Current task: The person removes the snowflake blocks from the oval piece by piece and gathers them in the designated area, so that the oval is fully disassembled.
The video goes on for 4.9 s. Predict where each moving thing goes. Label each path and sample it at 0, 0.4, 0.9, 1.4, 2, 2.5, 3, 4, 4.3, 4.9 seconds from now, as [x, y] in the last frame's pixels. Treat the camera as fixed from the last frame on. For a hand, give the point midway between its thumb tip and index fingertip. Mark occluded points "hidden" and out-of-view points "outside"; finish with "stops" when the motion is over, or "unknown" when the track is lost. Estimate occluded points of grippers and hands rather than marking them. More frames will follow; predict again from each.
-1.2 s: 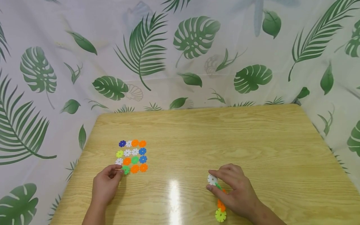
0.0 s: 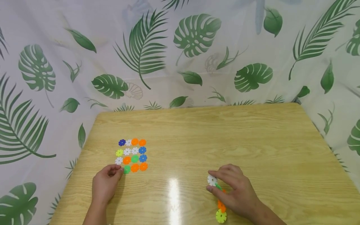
white snowflake block: [212, 180] [212, 181] [211, 181] [207, 181] [204, 186] [198, 194] [197, 190] [191, 186] [172, 173] [158, 170]
green snowflake block: [219, 187] [218, 187] [217, 186] [214, 187] [211, 191] [205, 196] [204, 195] [200, 191] [207, 186] [207, 186]
orange snowflake block: [223, 193] [224, 193] [222, 192] [221, 192] [218, 196] [212, 200] [210, 198] [209, 193] [217, 190] [216, 190]
yellow snowflake block: [221, 216] [221, 217] [219, 217] [218, 215] [217, 218] [213, 220] hidden hidden [218, 204] hidden
left hand: [132, 163] [134, 161] [144, 160] [160, 164] [185, 175] [200, 182] [199, 183] [191, 177] [176, 168] [164, 166]
right hand: [211, 175] [211, 176] [210, 176] [207, 177] [203, 181] [197, 187] [198, 185] [203, 185] [209, 182] [208, 182]

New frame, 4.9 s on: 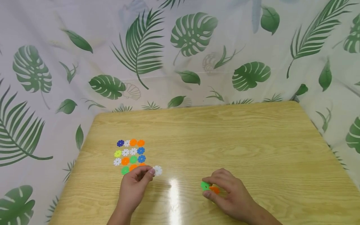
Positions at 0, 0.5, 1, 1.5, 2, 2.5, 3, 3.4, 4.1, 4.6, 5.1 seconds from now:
white snowflake block: [157, 171] [146, 169] [136, 168] [123, 168] [117, 169] stops
left hand: [162, 166] [152, 165] [143, 164] [131, 163] [125, 165] [123, 166] [123, 166] [123, 166] [127, 163] [141, 162] [161, 165]

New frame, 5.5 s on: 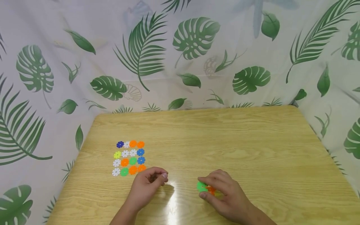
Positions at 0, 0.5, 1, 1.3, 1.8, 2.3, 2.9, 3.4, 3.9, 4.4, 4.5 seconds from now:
green snowflake block: [202, 186] [198, 189] [196, 191] [194, 190] [192, 190] [191, 193] [169, 179] [162, 177] [157, 176] [151, 174] [150, 174]
orange snowflake block: [211, 190] [208, 192] [206, 194] [203, 192] [201, 193] [200, 195] [215, 182] [212, 184] stops
left hand: [174, 170] [191, 179] [197, 184] [196, 184] [194, 184] [193, 186] [172, 174] [166, 171] [161, 170] [156, 169] [155, 169]
right hand: [203, 181] [199, 183] [197, 186] [198, 185] [200, 188] [201, 189] [214, 178] [211, 179] stops

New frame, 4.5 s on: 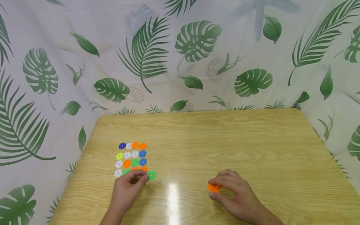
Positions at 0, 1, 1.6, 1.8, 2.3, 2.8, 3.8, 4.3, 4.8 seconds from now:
green snowflake block: [151, 176] [144, 181] stops
orange snowflake block: [214, 187] [214, 188] [214, 188] [214, 189] [214, 189] [213, 190] [202, 197] [198, 201] [191, 195]
orange snowflake block: hidden hidden hidden hidden hidden hidden [209, 199] [206, 202] [199, 197]
yellow snowflake block: hidden hidden hidden hidden hidden hidden [217, 201] [213, 203] [209, 200]
left hand: [157, 170] [150, 174] [149, 173] [149, 172] [150, 172] [156, 170] [193, 188] [200, 194] [195, 189]
right hand: [212, 184] [213, 185] [212, 185] [212, 185] [212, 185] [210, 186] [202, 193] [198, 195] [199, 191]

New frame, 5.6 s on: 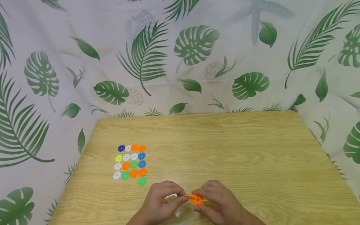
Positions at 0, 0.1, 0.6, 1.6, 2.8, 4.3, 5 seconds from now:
orange snowflake block: [189, 197] [189, 196] [162, 181] [136, 177] [133, 182] hidden [133, 183]
orange snowflake block: [197, 199] [197, 200] [208, 192] [209, 194] [209, 195] [207, 196] [203, 199]
yellow snowflake block: [206, 201] [207, 201] [218, 196] [219, 198] [218, 199] [218, 200] [213, 202]
left hand: [192, 191] [191, 190] [167, 178] [143, 171] [140, 175] [151, 170] [179, 181]
right hand: [198, 194] [199, 193] [207, 187] [208, 188] [207, 189] [206, 190] [203, 194]

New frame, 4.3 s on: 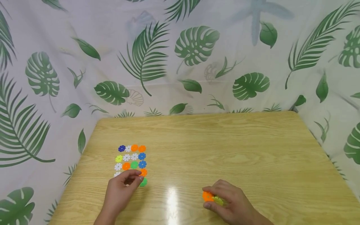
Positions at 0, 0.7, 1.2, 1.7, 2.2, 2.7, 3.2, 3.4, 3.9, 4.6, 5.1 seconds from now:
orange snowflake block: [208, 196] [203, 199] [200, 202] [200, 204] [193, 197] [175, 189] [154, 185] [144, 183] [128, 183] [109, 186] [111, 186]
yellow snowflake block: [218, 201] [214, 203] [210, 205] [209, 206] [201, 197] [206, 190] [205, 191] [204, 191] [202, 190] [193, 188] [170, 183]
left hand: [151, 170] [180, 181] [199, 196] [201, 197] [195, 191] [180, 184] [160, 179] [150, 177] [136, 176] [118, 178] [120, 178]
right hand: [207, 190] [204, 194] [200, 196] [200, 196] [202, 192] [206, 186] [205, 186] [204, 186] [202, 185] [194, 183] [174, 178]

